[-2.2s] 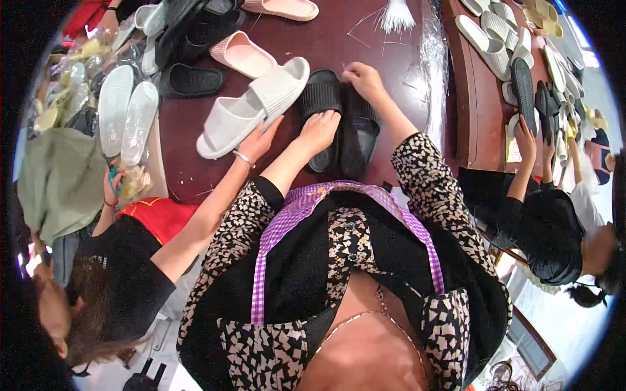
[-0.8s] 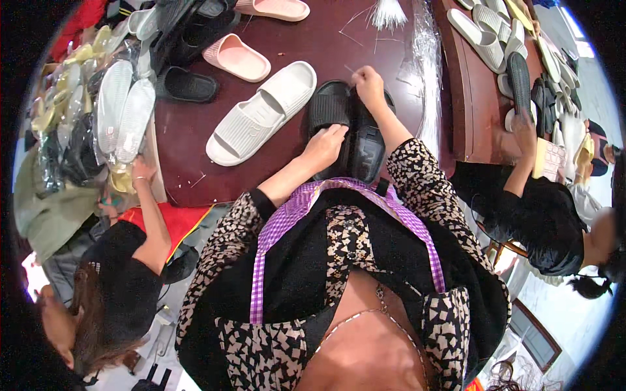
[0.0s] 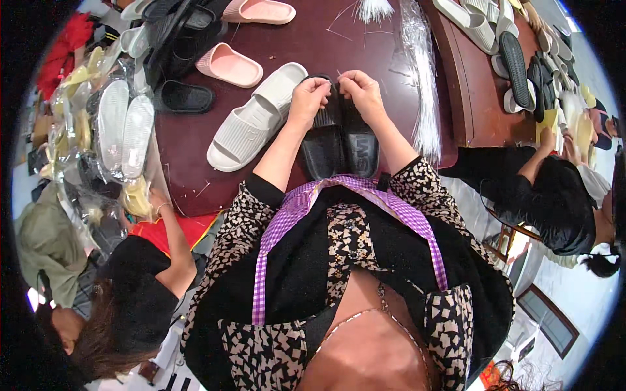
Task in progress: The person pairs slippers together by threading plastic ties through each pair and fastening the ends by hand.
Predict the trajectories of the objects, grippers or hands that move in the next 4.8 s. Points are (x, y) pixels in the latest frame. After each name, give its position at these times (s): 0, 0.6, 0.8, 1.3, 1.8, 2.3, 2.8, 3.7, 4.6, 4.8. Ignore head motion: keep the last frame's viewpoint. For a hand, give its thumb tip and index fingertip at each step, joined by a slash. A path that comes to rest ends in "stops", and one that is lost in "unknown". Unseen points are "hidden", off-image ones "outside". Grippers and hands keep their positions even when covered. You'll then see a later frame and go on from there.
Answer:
black slipper: (322, 132) (322, 132) (322, 132) (322, 132) (322, 132) (320, 123) (395, 75) (463, 72) stops
black slipper: (360, 135) (360, 135) (360, 135) (360, 135) (360, 135) (359, 119) (433, 81) (492, 91) stops
off-white ribbed slipper: (241, 136) (241, 136) (241, 136) (241, 136) (241, 136) (241, 136) (239, 143) (270, 151) (321, 124) (318, 119)
off-white ribbed slipper: (278, 93) (278, 93) (278, 93) (278, 93) (278, 93) (278, 93) (273, 101) (347, 109) (359, 117) (359, 117)
thin plastic tie: (335, 80) (329, 90) (329, 90) (328, 90) (326, 90) hidden hidden hidden hidden hidden
left hand: (328, 85)/(330, 85) (323, 86)/(326, 88) (323, 86)/(326, 87) (323, 90)/(325, 90) (314, 93)/(315, 88) (204, 142)/(201, 141) (227, 162)/(226, 153) (254, 156)/(257, 145) (311, 116)/(303, 94) (336, 140)/(343, 124)
right hand: (342, 80)/(340, 81) (334, 89)/(334, 88) (334, 90)/(334, 89) (333, 91)/(332, 89) (340, 90)/(340, 86) (339, 136)/(339, 127) (425, 80)/(426, 85) (381, 100)/(377, 100) (437, 112)/(438, 110) (430, 126)/(432, 126)

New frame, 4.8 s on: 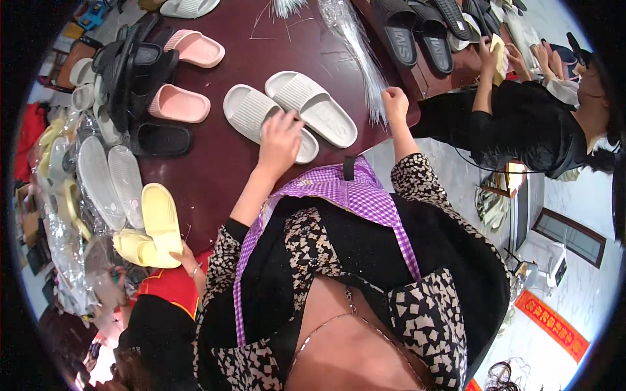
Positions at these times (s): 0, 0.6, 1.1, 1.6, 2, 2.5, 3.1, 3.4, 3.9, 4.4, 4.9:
thin plastic tie: hidden hidden (373, 121) (347, 129) (331, 114) (289, 156) (291, 127) (301, 118) (327, 140) (329, 163) (300, 118)
left hand: (295, 137)/(296, 118) (304, 135)/(304, 128) (315, 133)/(318, 120) (338, 131)/(342, 125) (324, 114)/(327, 113) (282, 151)/(285, 150) (275, 120)/(277, 117) (295, 124)/(300, 116) (304, 156)/(304, 151) (305, 170)/(302, 168) (289, 139)/(288, 137)
right hand: (384, 91)/(387, 91) (379, 89)/(381, 90) (373, 117)/(372, 120) (352, 143)/(354, 146) (360, 81)/(368, 68) (353, 77)/(358, 62) (300, 132)/(297, 128) (306, 116)/(300, 114) (344, 114)/(342, 115) (345, 143)/(345, 146) (314, 101)/(317, 101)

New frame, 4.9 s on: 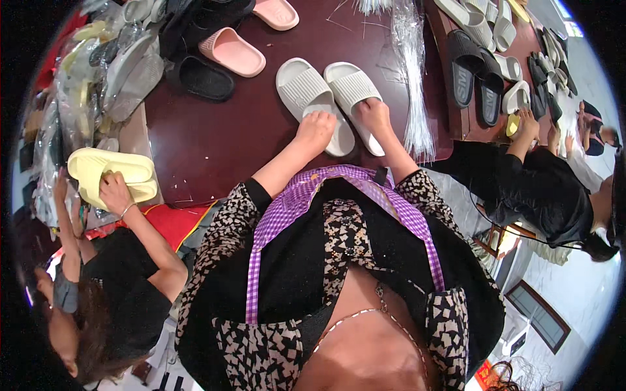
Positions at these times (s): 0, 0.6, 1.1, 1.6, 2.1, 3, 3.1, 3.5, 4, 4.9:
off-white ribbed slipper: (312, 103) (310, 103) (311, 104) (309, 104) (324, 114) stops
thin plastic tie: (344, 111) (379, 82) (349, 66) (298, 69) (310, 74) (322, 82) (323, 83) (328, 91) (332, 83) (340, 73)
left hand: (328, 127)/(328, 125) (326, 112)/(325, 110) (328, 114)/(326, 111) (328, 114)/(327, 104) (308, 80)/(307, 72) (314, 80)/(317, 82) (314, 80)/(319, 81) (316, 83)/(323, 84) (323, 84)/(325, 84) (335, 73)/(337, 73)
right hand: (363, 101)/(364, 102) (386, 77)/(386, 79) (350, 61)/(355, 61) (299, 67)/(299, 68) (315, 72)/(314, 73) (331, 74)/(328, 76) (332, 75)/(328, 76) (338, 84)/(337, 81) (341, 79)/(340, 78) (348, 75)/(347, 72)

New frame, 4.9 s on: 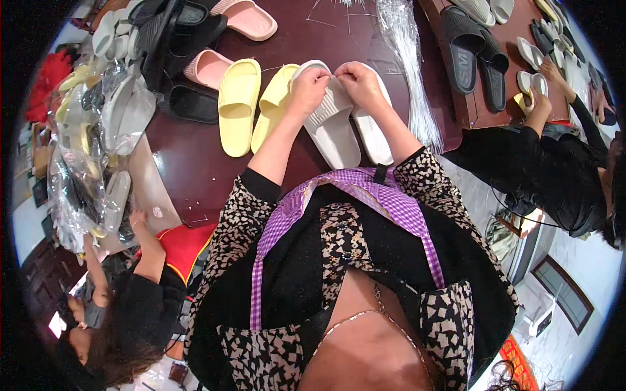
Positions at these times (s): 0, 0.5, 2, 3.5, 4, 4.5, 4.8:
off-white ribbed slipper: (329, 117) (329, 117) (329, 117) (475, 58) (489, 53) (557, 185) (557, 185)
off-white ribbed slipper: (372, 119) (372, 119) (372, 119) (501, 64) (506, 50) (569, 90) (569, 90)
yellow slipper: (239, 107) (239, 107) (239, 107) (247, 115) (283, 120) (302, 111) (297, 116)
yellow slipper: (273, 106) (273, 106) (273, 106) (289, 109) (326, 113) (339, 102) (336, 102)
left hand: (326, 76)/(328, 76) (330, 79)/(333, 81) (312, 76)/(310, 69) (265, 111)/(263, 119) (301, 113)/(295, 114) (326, 99)/(320, 102) (326, 115)/(325, 111)
right hand: (340, 77)/(338, 73) (344, 77)/(341, 76) (352, 75)/(351, 66) (485, 66)/(484, 65) (498, 61)/(497, 55) (332, 121)/(331, 109) (323, 109)/(331, 103)

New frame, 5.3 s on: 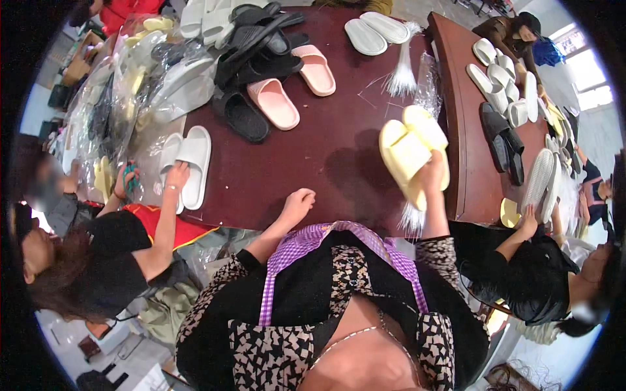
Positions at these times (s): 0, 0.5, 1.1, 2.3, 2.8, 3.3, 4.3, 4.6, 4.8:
yellow slipper: (403, 159) (467, 169) (471, 175) stops
yellow slipper: (428, 144) (489, 170) stops
thin plastic tie: hidden hidden hidden hidden hidden (410, 207) (356, 191) (349, 199) (334, 207)
left hand: (311, 196)/(313, 195) (301, 198)/(301, 198) (301, 198)/(303, 198) (303, 198)/(304, 196) (300, 198)/(301, 196) (314, 190)/(316, 190) (347, 188)/(348, 180) (335, 200)/(337, 195) (323, 207)/(324, 204)
right hand: (426, 155)/(426, 154) (484, 170)/(484, 170) (444, 198)/(449, 194) (431, 185)/(432, 184) (427, 183)/(429, 182) (412, 201)/(410, 202) (370, 198)/(369, 194) (362, 199)/(363, 197) (350, 205)/(349, 202)

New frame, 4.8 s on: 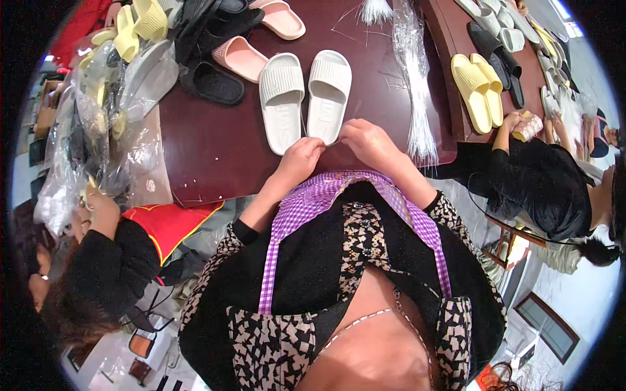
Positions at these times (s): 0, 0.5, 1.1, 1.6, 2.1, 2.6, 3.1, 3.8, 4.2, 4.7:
white ribbed slipper: (282, 103) (282, 103) (282, 103) (282, 103) (282, 103) (283, 96) (284, 96) (286, 97) (284, 98) (298, 119)
thin plastic tie: (332, 145) (312, 154) (300, 159) (308, 131) (307, 140) (315, 105) (349, 71) (301, 52) (285, 66) (307, 77)
left hand: (320, 148)/(321, 145) (302, 160)/(304, 156) (296, 167)/(296, 165) (302, 138)/(300, 137) (296, 146)/(294, 146) (310, 116)/(307, 116) (309, 105)/(306, 106) (308, 107)/(306, 106) (308, 106)/(307, 103) (303, 95)/(301, 84)
right hand: (349, 139)/(347, 136) (329, 150)/(328, 148) (314, 158)/(313, 156) (323, 128)/(323, 126) (325, 139)/(324, 137) (331, 105)/(327, 101) (355, 66)/(358, 68) (306, 57)/(307, 56) (286, 63)/(288, 64) (312, 71)/(314, 71)

